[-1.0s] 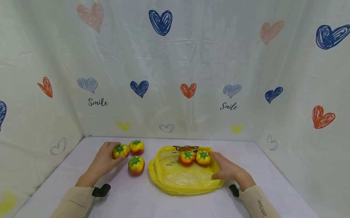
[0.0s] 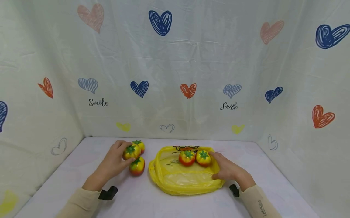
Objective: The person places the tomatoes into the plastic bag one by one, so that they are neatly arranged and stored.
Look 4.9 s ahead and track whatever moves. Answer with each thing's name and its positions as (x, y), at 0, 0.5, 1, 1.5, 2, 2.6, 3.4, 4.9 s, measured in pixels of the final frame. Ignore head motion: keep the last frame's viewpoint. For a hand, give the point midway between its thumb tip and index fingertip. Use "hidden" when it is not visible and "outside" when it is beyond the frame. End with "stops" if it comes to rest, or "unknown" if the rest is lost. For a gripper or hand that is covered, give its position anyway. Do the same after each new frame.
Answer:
yellow-red toy tomato: (132, 153) (137, 155) (142, 155) (154, 154) (168, 153) (171, 156) (172, 158) (171, 159)
left hand: (130, 154) (135, 156) (140, 156) (153, 155) (168, 155) (171, 157) stops

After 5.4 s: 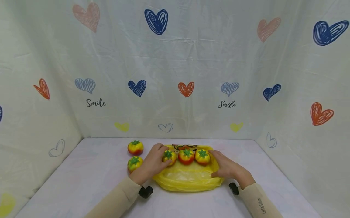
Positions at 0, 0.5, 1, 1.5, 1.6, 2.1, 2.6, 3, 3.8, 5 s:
left hand: (168, 157) (162, 160) (154, 161) (143, 159) (142, 160) (139, 162) (137, 163) stops

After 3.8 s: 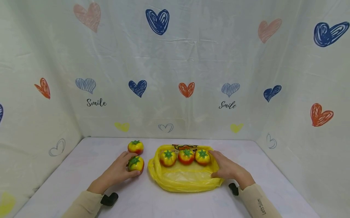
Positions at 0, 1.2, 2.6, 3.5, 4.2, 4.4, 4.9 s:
yellow-red toy tomato: (136, 165) (137, 164) (163, 159) (184, 165) (193, 169) (195, 169) (197, 169)
left hand: (136, 166) (137, 164) (164, 160) (185, 166) (195, 170) (197, 170) (199, 170)

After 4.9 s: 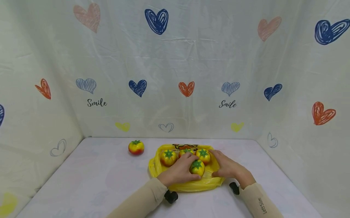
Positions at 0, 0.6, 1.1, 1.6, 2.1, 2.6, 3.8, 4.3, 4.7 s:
left hand: (199, 169) (200, 170) (200, 170) (199, 170) (198, 169) (195, 167) (154, 155) (142, 149) (138, 147)

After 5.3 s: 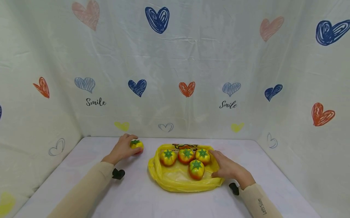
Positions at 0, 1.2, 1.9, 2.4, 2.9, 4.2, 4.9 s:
yellow-red toy tomato: (137, 147) (136, 148) (138, 148) (142, 146) (151, 147) (173, 160) (177, 165)
left hand: (137, 145) (136, 148) (138, 148) (143, 146) (152, 147) (175, 162) (179, 167)

